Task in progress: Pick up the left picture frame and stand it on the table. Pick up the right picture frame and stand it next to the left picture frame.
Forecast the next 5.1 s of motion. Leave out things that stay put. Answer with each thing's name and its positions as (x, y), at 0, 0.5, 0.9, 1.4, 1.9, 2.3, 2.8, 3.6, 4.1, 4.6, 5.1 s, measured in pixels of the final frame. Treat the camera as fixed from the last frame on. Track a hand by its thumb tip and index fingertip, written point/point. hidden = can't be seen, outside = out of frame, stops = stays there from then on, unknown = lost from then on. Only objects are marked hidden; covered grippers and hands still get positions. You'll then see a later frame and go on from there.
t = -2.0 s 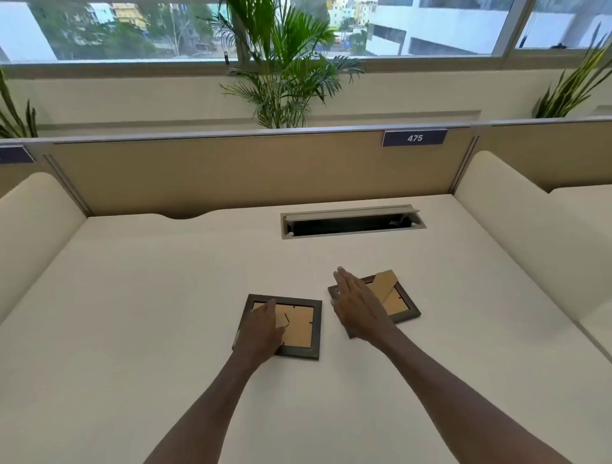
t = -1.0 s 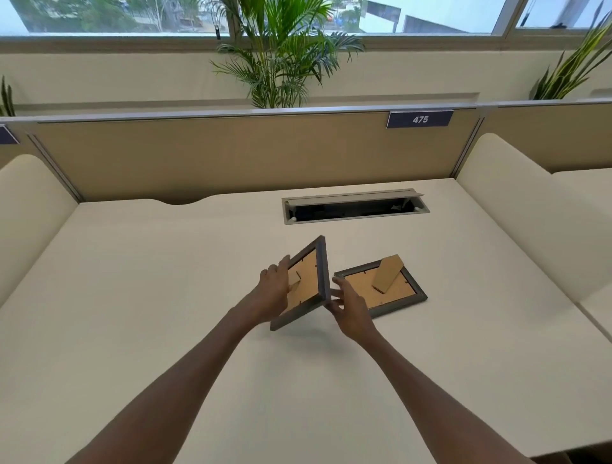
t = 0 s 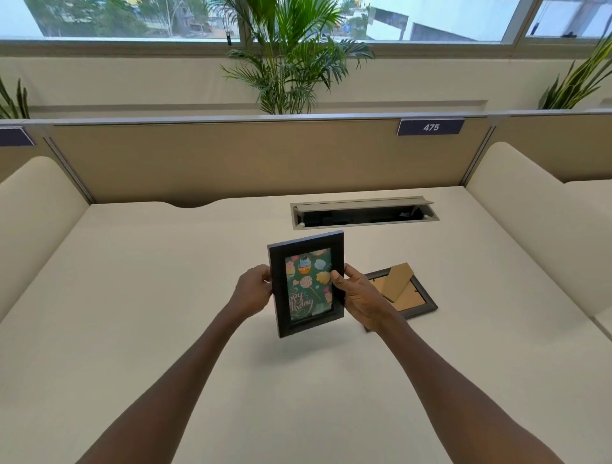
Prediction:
black picture frame with green birthday print: (308, 283) (300, 282) (296, 289) (291, 293) (284, 297) stops
brown picture frame with pastel print: (394, 297) (394, 297) (394, 297) (394, 297) (394, 297) (394, 297) (394, 297) (404, 299) (412, 279) (397, 268) (408, 270)
left hand: (273, 279)/(279, 278) (262, 282)/(278, 280) (259, 290)/(275, 287) (254, 300)/(269, 296) (239, 307)/(257, 310) (258, 334)/(273, 342) (340, 322)/(350, 327) (394, 319)/(403, 324) (420, 287)/(425, 293) (423, 271)/(404, 265) (417, 269)/(410, 284)
right hand: (332, 274)/(326, 267) (323, 273)/(316, 271) (327, 261)/(309, 272) (321, 263)/(302, 277) (328, 270)/(308, 288) (364, 301)/(366, 305) (385, 324)/(381, 323) (405, 331)/(402, 323) (436, 297)/(430, 286) (440, 277)/(443, 275) (449, 271)/(452, 263)

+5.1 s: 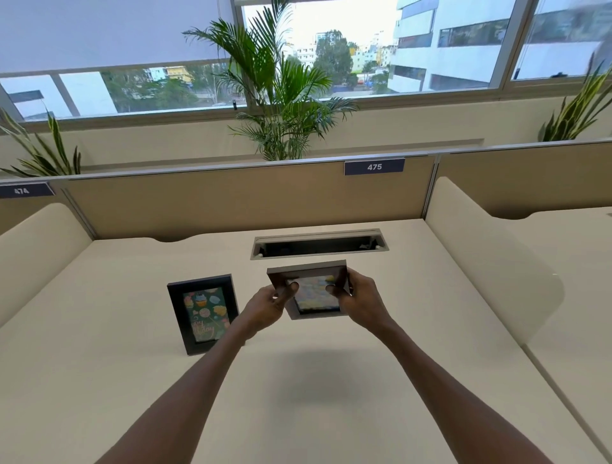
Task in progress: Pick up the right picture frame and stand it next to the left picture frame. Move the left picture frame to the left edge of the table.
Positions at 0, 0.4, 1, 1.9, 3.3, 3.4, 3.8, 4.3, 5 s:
brown picture frame with pastel print: (312, 290) (312, 290) (298, 300) (284, 308) (268, 304) (268, 304) (268, 304) (268, 304) (268, 298)
left hand: (297, 285)/(298, 299) (303, 280)/(303, 278) (279, 275)/(284, 285) (263, 320)/(265, 313) (262, 341)/(239, 328) (263, 343)/(239, 329) (267, 343)/(242, 330) (265, 343)/(242, 331) (238, 322)/(223, 308)
right hand: (329, 288)/(329, 280) (328, 286)/(328, 275) (313, 281)/(309, 275) (299, 288)/(294, 291) (279, 285)/(278, 287) (279, 285)/(278, 287) (279, 286)/(277, 288) (278, 284)/(277, 290) (302, 277)/(309, 276)

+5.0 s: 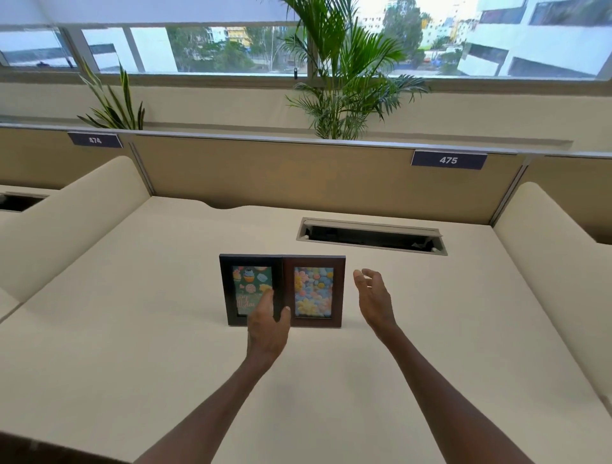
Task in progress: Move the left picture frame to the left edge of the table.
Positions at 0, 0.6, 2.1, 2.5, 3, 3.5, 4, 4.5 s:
black picture frame with green birthday print: (253, 291) (253, 291) (201, 248) (184, 242) (161, 234) (149, 228) (142, 224) (137, 225)
left hand: (285, 306)/(272, 289) (235, 281)/(230, 276) (177, 238)/(187, 241) (159, 233)/(172, 236) (136, 227)/(148, 231) (127, 225)/(138, 225) (120, 221)/(132, 221) (116, 223)/(127, 224)
right hand: (357, 272)/(362, 272) (331, 267)/(341, 252) (216, 218)/(225, 225) (201, 211)/(198, 228) (180, 201)/(177, 221) (173, 198)/(168, 221) (166, 204)/(159, 219) (163, 208)/(155, 223)

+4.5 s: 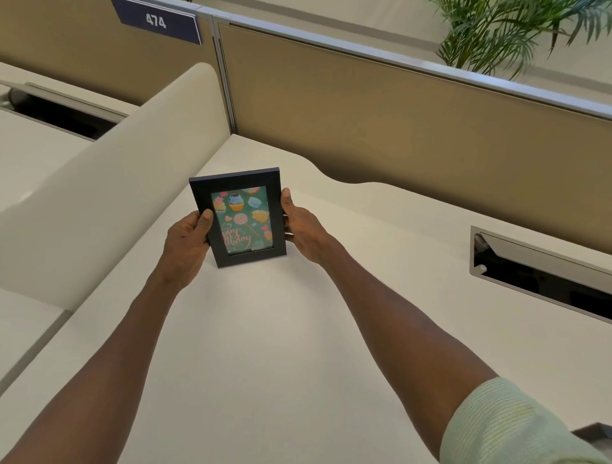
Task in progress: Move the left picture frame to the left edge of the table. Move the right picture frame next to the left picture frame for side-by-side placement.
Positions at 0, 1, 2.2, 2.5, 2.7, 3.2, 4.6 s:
brown picture frame with pastel print: (598, 437) (598, 437) (587, 459) (578, 453) (555, 436) (461, 346) (326, 224)
left hand: (208, 212)/(222, 211) (273, 314)/(263, 303) (575, 456)/(568, 446) (568, 454)/(569, 445) (548, 438)/(549, 427) (441, 346)/(451, 340) (293, 260)/(289, 252)
right hand: (283, 193)/(266, 214) (386, 296)/(381, 288) outside outside outside/(604, 427) (563, 354)/(504, 339) (368, 188)/(335, 202)

